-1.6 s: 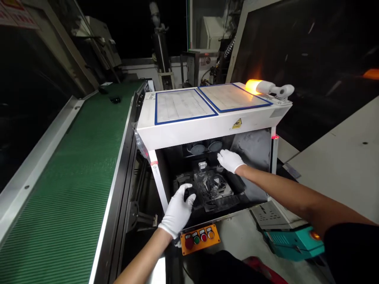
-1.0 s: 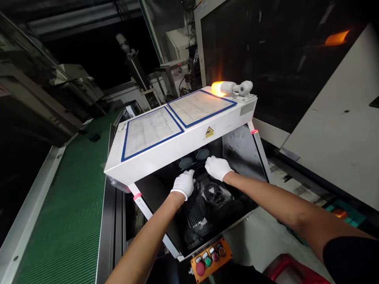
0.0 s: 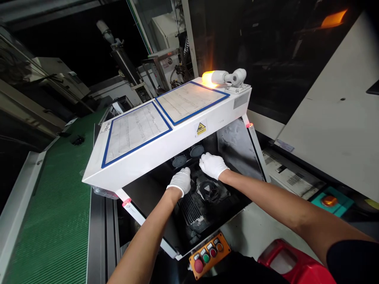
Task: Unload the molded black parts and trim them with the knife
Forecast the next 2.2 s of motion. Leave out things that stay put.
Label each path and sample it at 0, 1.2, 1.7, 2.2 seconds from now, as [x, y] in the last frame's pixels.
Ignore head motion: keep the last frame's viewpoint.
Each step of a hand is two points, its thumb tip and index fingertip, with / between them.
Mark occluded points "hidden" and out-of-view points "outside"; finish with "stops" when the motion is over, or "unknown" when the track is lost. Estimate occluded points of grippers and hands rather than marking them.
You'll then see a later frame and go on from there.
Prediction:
left hand: [191, 180]/[189, 173] outside unknown
right hand: [201, 159]/[204, 160] outside/[218, 275] outside/[227, 273] outside/[219, 273]

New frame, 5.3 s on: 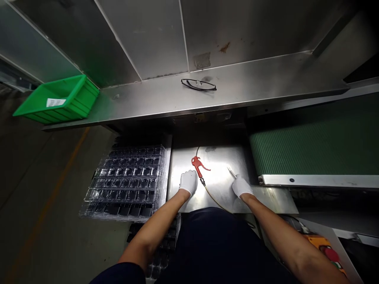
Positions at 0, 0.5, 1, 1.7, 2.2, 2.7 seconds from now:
black molded plastic shell: hidden hidden [189, 185] [199, 200] [201, 201] [199, 194]
left hand: [199, 177]/[196, 176] [191, 188]/[187, 186] [186, 172]/[195, 182] [188, 179]/[206, 190] [190, 181]/[208, 191] [192, 176]/[203, 185]

